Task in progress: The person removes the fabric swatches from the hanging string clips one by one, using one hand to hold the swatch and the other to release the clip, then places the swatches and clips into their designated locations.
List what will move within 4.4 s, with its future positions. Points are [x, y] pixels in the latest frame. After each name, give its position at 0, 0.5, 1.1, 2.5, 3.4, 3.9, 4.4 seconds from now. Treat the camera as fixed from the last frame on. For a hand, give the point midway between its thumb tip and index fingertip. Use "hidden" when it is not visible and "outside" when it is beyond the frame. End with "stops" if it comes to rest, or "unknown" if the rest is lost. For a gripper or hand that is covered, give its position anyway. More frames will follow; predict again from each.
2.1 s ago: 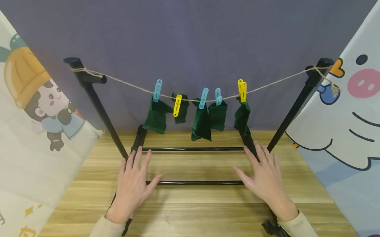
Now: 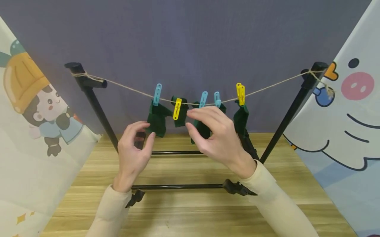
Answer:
light blue clothespin: [157, 95] [157, 95] [157, 95] [157, 96] [159, 97] [159, 94] [164, 91]
left hand: [152, 130] [152, 122] [151, 111] [155, 110] stops
right hand: [189, 121] [179, 104] [168, 94] [157, 87] [159, 89] [158, 88] [166, 84]

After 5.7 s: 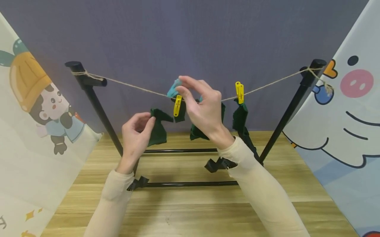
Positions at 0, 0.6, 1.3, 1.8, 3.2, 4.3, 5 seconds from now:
large dark green fabric swatch: [159, 128] [156, 133] [154, 140] [153, 145] [148, 161] [146, 175] [145, 184]
light blue clothespin: [174, 89] [184, 99] [202, 109] [217, 121] [233, 142] [242, 158] [239, 168]
left hand: [154, 118] [151, 123] [150, 130] [149, 137] [146, 151] [143, 168] [142, 174]
right hand: [179, 83] [189, 95] [210, 104] [226, 115] [243, 140] [250, 157] [245, 168]

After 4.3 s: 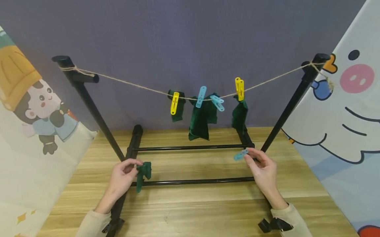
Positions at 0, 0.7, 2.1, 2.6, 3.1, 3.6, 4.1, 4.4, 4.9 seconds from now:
large dark green fabric swatch: [143, 174] [143, 182] [149, 197] [150, 197] [151, 195] [151, 197] [151, 195] [150, 196] [146, 196]
light blue clothespin: [240, 155] [237, 165] [238, 185] [240, 188] [236, 188] [234, 191] stops
left hand: [140, 167] [139, 174] [146, 196] [145, 200] [147, 201] [146, 201] [145, 200] [147, 197] [149, 182]
right hand: [249, 155] [244, 165] [241, 186] [245, 191] [245, 193] [243, 193] [242, 195] [239, 191] [233, 179]

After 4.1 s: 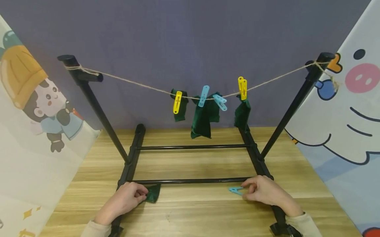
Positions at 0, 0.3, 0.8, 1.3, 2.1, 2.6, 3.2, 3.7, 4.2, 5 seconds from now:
left hand: [148, 199] [149, 195] [151, 181] [155, 177] [163, 168] [166, 161] [168, 150] [167, 143] [168, 140] [169, 133]
right hand: [244, 195] [242, 191] [236, 179] [232, 177] [227, 164] [223, 158] [215, 152] [211, 145] [204, 136] [190, 126]

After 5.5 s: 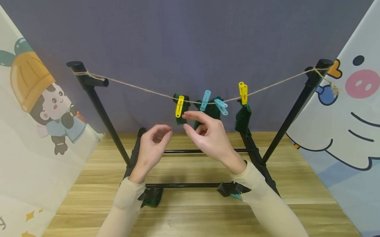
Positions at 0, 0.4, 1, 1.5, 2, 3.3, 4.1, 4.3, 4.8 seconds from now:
small dark green fabric swatch: [183, 108] [183, 108] [183, 108] [184, 112] [183, 120] [182, 118] [180, 120] [179, 121] [177, 124]
yellow clothespin: [179, 107] [179, 107] [179, 107] [177, 102] [182, 96] [185, 97] [188, 100] [186, 102] [187, 107]
left hand: [172, 131] [172, 125] [173, 117] [178, 102] [180, 106] [178, 108] [177, 111] [176, 112] [175, 115]
right hand: [185, 121] [182, 114] [183, 106] [178, 101] [182, 97] [188, 97] [192, 102] [191, 104] [192, 109]

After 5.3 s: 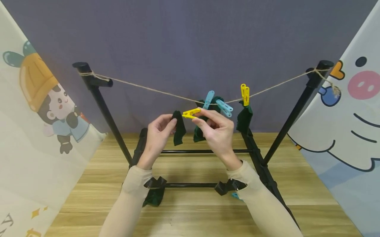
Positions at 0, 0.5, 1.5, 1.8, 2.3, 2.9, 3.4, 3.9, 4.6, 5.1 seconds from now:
small dark green fabric swatch: [179, 128] [180, 131] [177, 139] [177, 140] [173, 141] [174, 145] [165, 148] [163, 158] [161, 167] [161, 177]
yellow clothespin: [191, 114] [195, 118] [201, 125] [203, 127] [208, 131] [213, 138] [217, 145] [219, 152] [223, 163] [222, 173]
left hand: [177, 119] [177, 123] [173, 129] [173, 133] [171, 137] [170, 144] [163, 144] [164, 148] [164, 156] [167, 166]
right hand: [196, 115] [199, 120] [206, 128] [208, 130] [214, 133] [219, 139] [223, 147] [226, 154] [230, 168] [228, 175]

